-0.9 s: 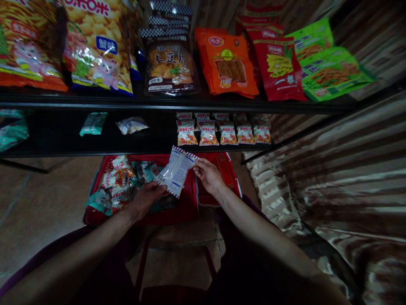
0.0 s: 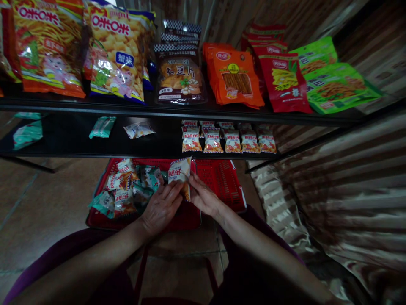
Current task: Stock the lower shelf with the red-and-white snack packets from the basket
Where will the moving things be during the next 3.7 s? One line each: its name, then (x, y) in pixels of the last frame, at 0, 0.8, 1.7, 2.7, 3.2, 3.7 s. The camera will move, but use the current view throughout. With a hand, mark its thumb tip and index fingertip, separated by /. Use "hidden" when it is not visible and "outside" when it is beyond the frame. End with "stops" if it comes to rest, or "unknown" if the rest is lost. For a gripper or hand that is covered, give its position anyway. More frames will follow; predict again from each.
red-and-white snack packet: (180, 175) (182, 183) (167, 183) (155, 193) (160, 191) (164, 170)
left hand: (177, 200)/(183, 197) (161, 172)/(166, 175) (157, 170)/(156, 175) (150, 183)/(150, 183) (157, 181)/(156, 183) (161, 164)/(160, 164)
right hand: (189, 178)/(186, 171) (188, 188)/(183, 180) (178, 196)/(180, 193) (160, 209)/(164, 206) (171, 196)/(174, 184) (164, 189)/(173, 170)

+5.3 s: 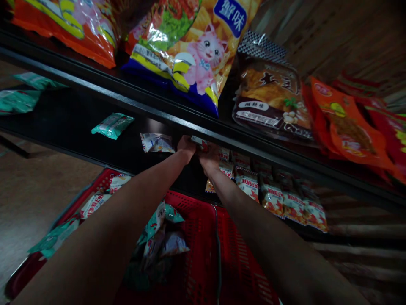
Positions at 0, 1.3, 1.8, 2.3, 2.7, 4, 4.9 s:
teal-and-white snack packet: hidden hidden hidden hidden (144, 212) (176, 233) (132, 266)

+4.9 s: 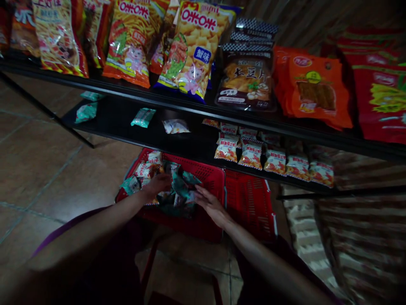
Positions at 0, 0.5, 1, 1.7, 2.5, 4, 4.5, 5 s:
red-and-white snack packet: (147, 170) (149, 171) (152, 172) (201, 186) (201, 189) (205, 199) (197, 175) (200, 176)
right hand: (194, 199)/(194, 186) (197, 201)/(195, 195) (198, 202)/(197, 195) (211, 183)/(207, 180) (215, 183)/(211, 177) (221, 182)/(220, 183) (221, 181)/(213, 185) (209, 193)/(210, 192)

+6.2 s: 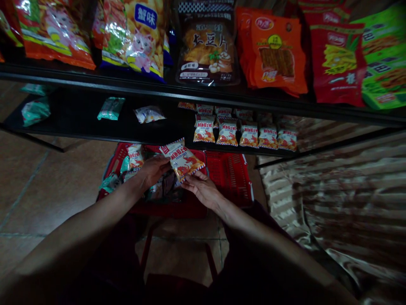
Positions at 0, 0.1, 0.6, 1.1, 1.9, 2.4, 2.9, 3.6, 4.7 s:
red-and-white snack packet: (183, 159) (182, 159) (187, 159) (188, 161) (189, 170) (194, 170) (194, 168) stops
left hand: (170, 158)/(169, 156) (171, 159)/(169, 157) (182, 167)/(181, 165) (181, 169)/(181, 166) (178, 176)/(181, 173) (179, 173)/(179, 170) (188, 182)/(188, 181) (187, 180)/(186, 176) (196, 188)/(186, 160)
right hand: (186, 177)/(188, 174) (187, 176)/(188, 173) (188, 174)/(189, 172) (188, 175)/(190, 174) (212, 155)/(208, 159) (209, 158)/(210, 160) (211, 156)/(214, 159) (214, 153)/(216, 158) (209, 158)/(209, 154)

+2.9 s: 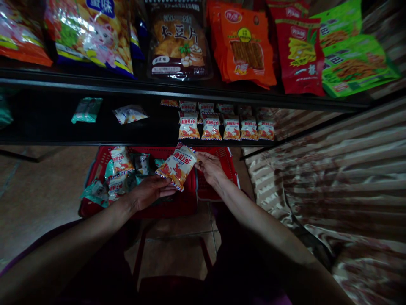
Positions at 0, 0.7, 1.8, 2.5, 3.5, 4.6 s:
red-and-white snack packet: (178, 165) (177, 164) (179, 163) (171, 165) (170, 161) (165, 165)
left hand: (172, 180)/(172, 179) (171, 179)/(170, 175) (181, 186)/(170, 158) (170, 177)/(170, 164) (160, 155)/(162, 154) (143, 154)/(145, 154)
right hand: (194, 152)/(197, 155) (196, 149)/(199, 153) (191, 154)/(192, 150) (190, 158)/(191, 153) (179, 176)/(182, 175) (173, 180)/(175, 177)

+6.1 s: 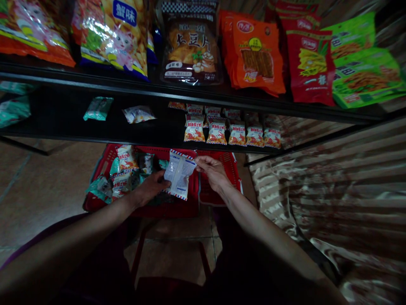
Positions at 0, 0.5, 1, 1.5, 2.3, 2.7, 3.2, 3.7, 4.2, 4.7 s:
red-and-white snack packet: (180, 174) (182, 176) (175, 172) (175, 169) (173, 166) (175, 162) (175, 162) (177, 165) (171, 173) (169, 174)
left hand: (172, 184)/(174, 176) (175, 187)/(178, 177) (173, 182)/(173, 175) (172, 179)/(172, 173) (175, 177)/(167, 158) (175, 170)/(168, 155) (171, 168)/(174, 158) (163, 162)/(163, 158) (158, 156)/(159, 159) (158, 157)/(155, 160)
right hand: (195, 159)/(196, 160) (197, 158)/(199, 160) (187, 168)/(189, 164) (186, 169)/(189, 167) (183, 175)/(184, 170) (183, 171)/(181, 167) (180, 174)/(177, 167) (184, 176)/(182, 168) (181, 183)/(176, 173) (175, 188)/(173, 176)

